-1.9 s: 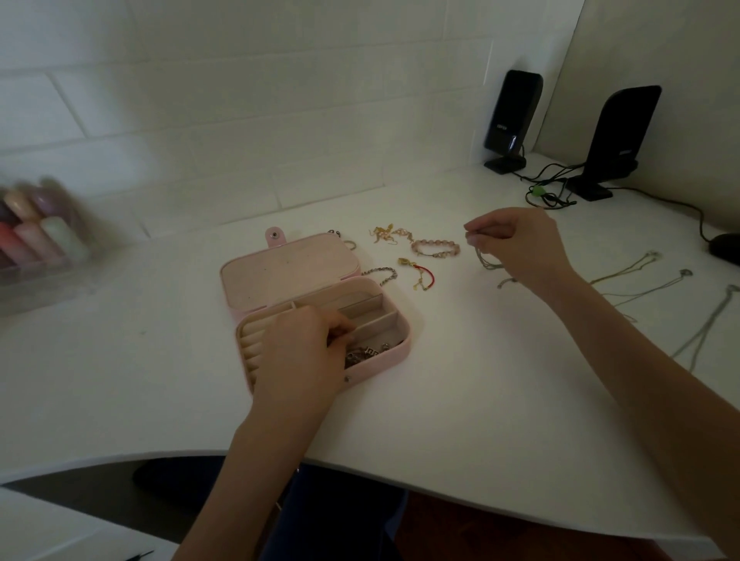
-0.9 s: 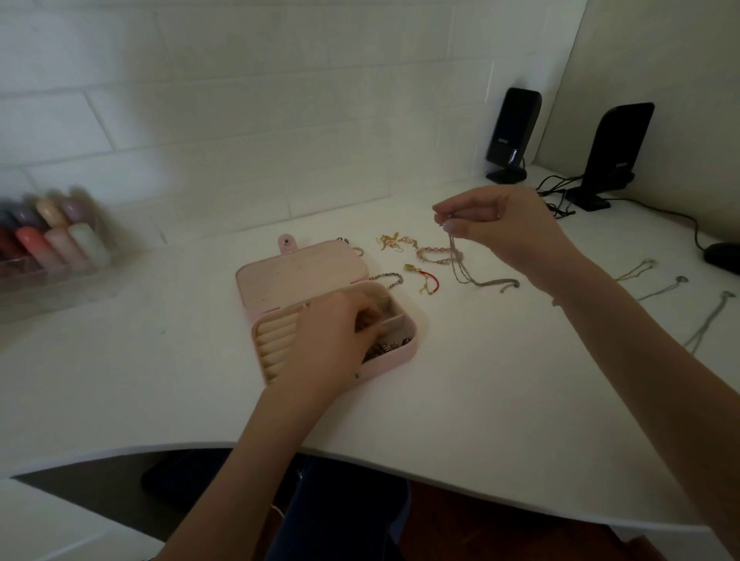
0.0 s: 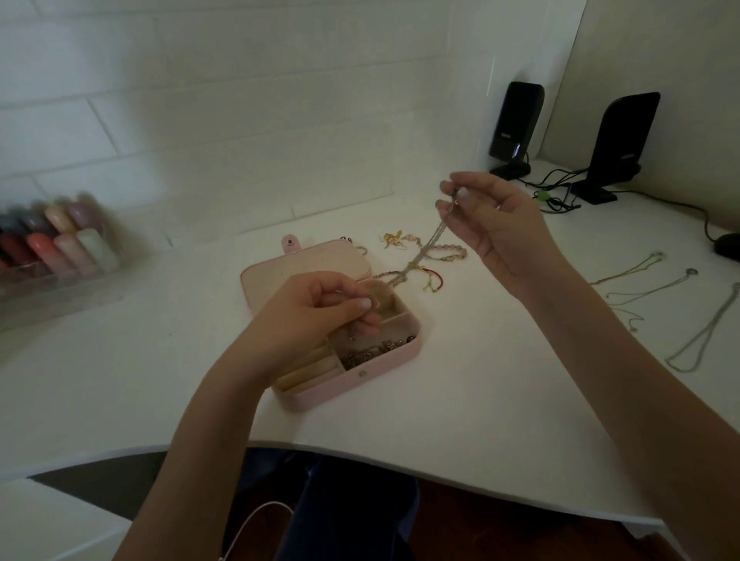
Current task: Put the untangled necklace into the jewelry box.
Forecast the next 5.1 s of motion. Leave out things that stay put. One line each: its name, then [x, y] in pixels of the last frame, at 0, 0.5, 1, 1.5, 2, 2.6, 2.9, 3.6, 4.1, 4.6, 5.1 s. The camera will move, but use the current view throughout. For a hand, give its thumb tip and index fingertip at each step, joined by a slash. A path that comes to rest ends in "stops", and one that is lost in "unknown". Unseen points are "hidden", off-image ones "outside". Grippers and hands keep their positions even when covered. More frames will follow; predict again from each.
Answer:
silver pendant necklace: [420, 254] [372, 309] [386, 319] [395, 311] [400, 316] [403, 334] hidden hidden hidden hidden hidden
gold chain necklace: [624, 272] [624, 272] [624, 272] [624, 272] [624, 272] [624, 272] [624, 272] [624, 272] [654, 270] [546, 280] [475, 241]
left hand: [369, 303]/[376, 305] [369, 327]/[366, 331] [382, 321]/[378, 298] [414, 325]/[396, 283] [380, 292]/[382, 288] [396, 319]/[402, 317] [427, 343]/[422, 331] [432, 329]/[449, 321] [427, 320]/[433, 318] [431, 322]/[437, 318] [417, 293]/[442, 294]
right hand: [459, 194]/[451, 181] [384, 269]/[375, 259] [394, 312]/[386, 305] [403, 320]/[385, 286] [408, 320]/[381, 289] [416, 309]/[398, 287] [462, 269]/[451, 264] [663, 251]/[651, 248] [640, 230]/[612, 223] [492, 226]/[469, 216] [492, 190]/[483, 167]

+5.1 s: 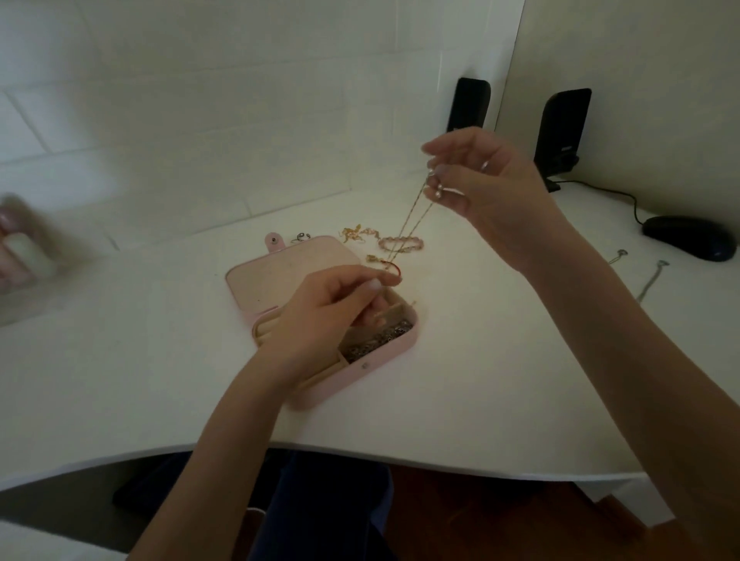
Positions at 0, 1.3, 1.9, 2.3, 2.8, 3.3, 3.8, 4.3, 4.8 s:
gold chain necklace: [409, 226] [380, 294] [408, 323] hidden hidden hidden hidden hidden hidden
thin silver necklace: [615, 259] [615, 259] [615, 259] [580, 276] [577, 263] [486, 246] [320, 252] [325, 264] [352, 301]
left hand: [371, 283]/[395, 283] [373, 308]/[357, 288] [406, 324]/[407, 331] [518, 295]/[520, 296] [532, 251]/[517, 231] [368, 256]/[380, 282] [360, 264]/[367, 253] [356, 266]/[363, 259] [377, 323]/[381, 325]
right hand: [436, 180]/[426, 158] [400, 271]/[394, 254] [485, 244]/[478, 246] [634, 256]/[623, 254] [531, 227]/[523, 207] [436, 189]/[436, 176] [336, 199]/[333, 186] [374, 178]/[382, 165] [378, 234]/[377, 219]

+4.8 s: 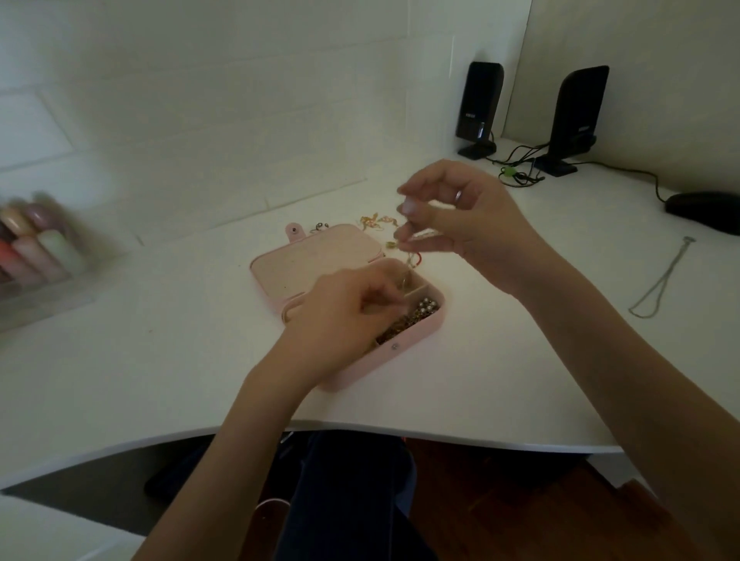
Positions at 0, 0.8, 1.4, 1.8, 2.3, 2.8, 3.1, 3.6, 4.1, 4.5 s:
silver chain necklace: [663, 279] [663, 279] [659, 282] [657, 281] [637, 257] [508, 239] [426, 260] [410, 256] [416, 301] hidden
left hand: [405, 304]/[409, 305] [445, 293]/[449, 293] [656, 332]/[653, 300] [654, 332]/[652, 303] [597, 272]/[578, 238] [471, 266]/[488, 276] [391, 295]/[397, 292] [380, 271]/[385, 268] [389, 322]/[382, 306] [393, 327]/[382, 305]
right hand: [405, 214]/[404, 199] [525, 232]/[515, 220] [700, 247]/[683, 238] [699, 249]/[688, 242] [624, 213]/[614, 191] [532, 194]/[517, 177] [453, 204]/[445, 190] [443, 190]/[432, 173] [415, 276]/[418, 267] [424, 272]/[423, 276]

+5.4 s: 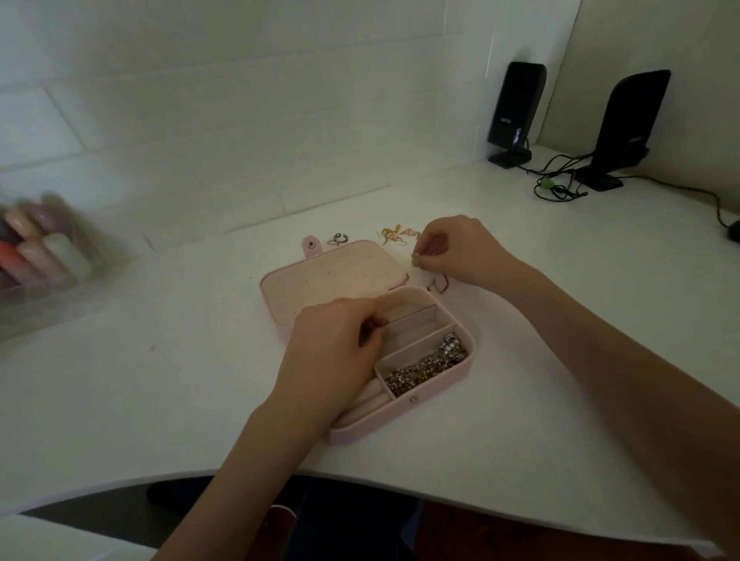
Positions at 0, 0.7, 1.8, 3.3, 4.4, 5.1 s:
pink jewelry box: [364, 333] [364, 333] [364, 333] [364, 333] [364, 333] [316, 334]
red cord bracelet: [437, 279] [418, 260] [414, 266] [415, 334] [415, 334] hidden
pink beaded bracelet: [448, 248] [448, 248] [448, 248] [442, 248] [371, 328] [371, 328]
left hand: [382, 323]/[391, 317] [416, 302]/[415, 310] [421, 303]/[412, 291] [412, 224]/[412, 216] [407, 338]/[412, 301] [352, 349]/[359, 303]
right hand: [414, 262]/[418, 257] [410, 235]/[418, 223] [409, 238]/[412, 226] [461, 249]/[460, 248] [418, 265]/[415, 263] [416, 274]/[419, 275]

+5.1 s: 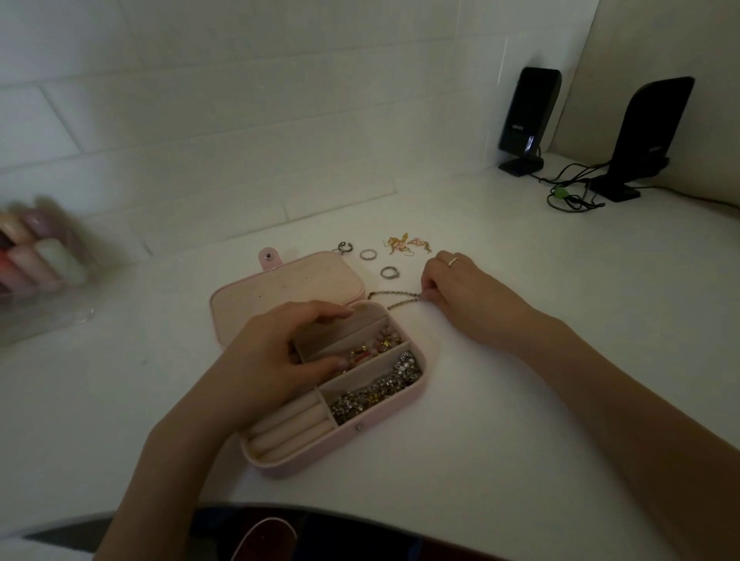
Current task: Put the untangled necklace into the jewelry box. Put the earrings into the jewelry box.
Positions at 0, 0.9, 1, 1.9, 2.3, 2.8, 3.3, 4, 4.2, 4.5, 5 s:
silver rhinestone bracelet: [395, 298] [352, 316] [352, 321] hidden hidden hidden hidden hidden hidden hidden hidden
silver band ring: [390, 273] [390, 273] [390, 273] [390, 273] [384, 274] [332, 341] stops
thin silver ring: [368, 254] [368, 254] [368, 254] [368, 254] [368, 254] [365, 259] [362, 262] [336, 342] stops
dark ornate ring: [345, 248] [345, 248] [345, 248] [345, 248] [345, 248] [345, 248] [345, 248] [345, 248] [345, 248] [354, 250] [332, 314]
left hand: [356, 370]/[364, 321] [328, 318]/[326, 312] [322, 329]/[318, 328] [251, 317]/[222, 286] [257, 316]/[223, 292] [254, 317]/[230, 294] [252, 313]/[245, 294] [251, 320]/[224, 281] [249, 319]/[228, 279] [244, 317]/[247, 293] [245, 328]/[234, 305]
right hand: [424, 287]/[427, 288] [374, 277]/[378, 274] [379, 287]/[379, 278] [391, 272]/[386, 254] [387, 276]/[382, 274] [344, 275]/[329, 265] [367, 263]/[357, 264] [340, 244]/[317, 236] [356, 237]/[333, 224] [357, 255]/[343, 255] [327, 314]/[319, 305]

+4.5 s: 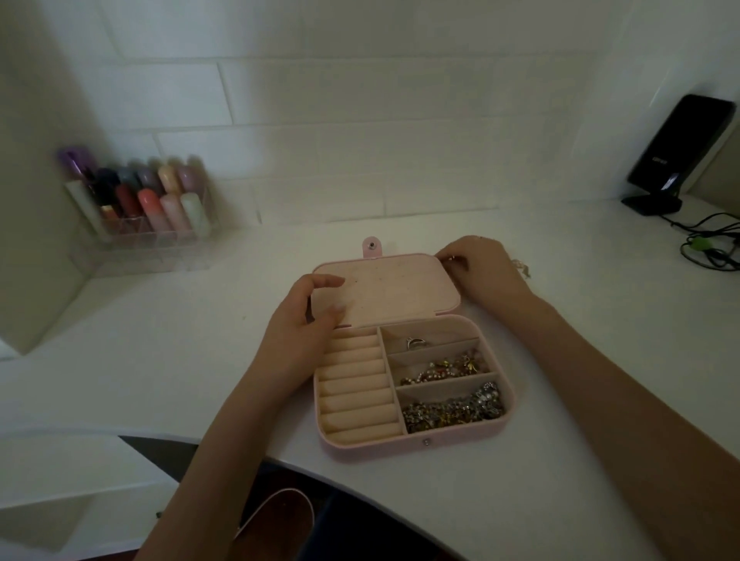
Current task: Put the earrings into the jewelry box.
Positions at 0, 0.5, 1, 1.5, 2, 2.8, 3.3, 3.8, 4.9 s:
dark ornate ring: [446, 258] [425, 317] [431, 340] [431, 340] [431, 340] [431, 340] hidden hidden hidden
slim silver ring: hidden hidden [443, 265] [446, 265] [426, 323] [419, 338] hidden hidden hidden
gold earring: hidden hidden hidden hidden hidden [490, 269] [442, 234] [362, 277] [344, 318]
left hand: [337, 298]/[344, 277] [336, 309]/[333, 285] [348, 297]/[332, 281] [350, 298]/[339, 279] [354, 298]/[342, 287] [346, 298]/[344, 290] [365, 267]/[359, 240] [341, 276]/[351, 267] [339, 310]/[336, 296]
right hand: [449, 263]/[433, 260] [424, 316]/[417, 305] [457, 222]/[435, 212] [452, 265]/[434, 264] [421, 312]/[404, 297] [500, 268]/[496, 270] [451, 230]/[447, 233] [379, 269]/[370, 268] [361, 323]/[346, 302]

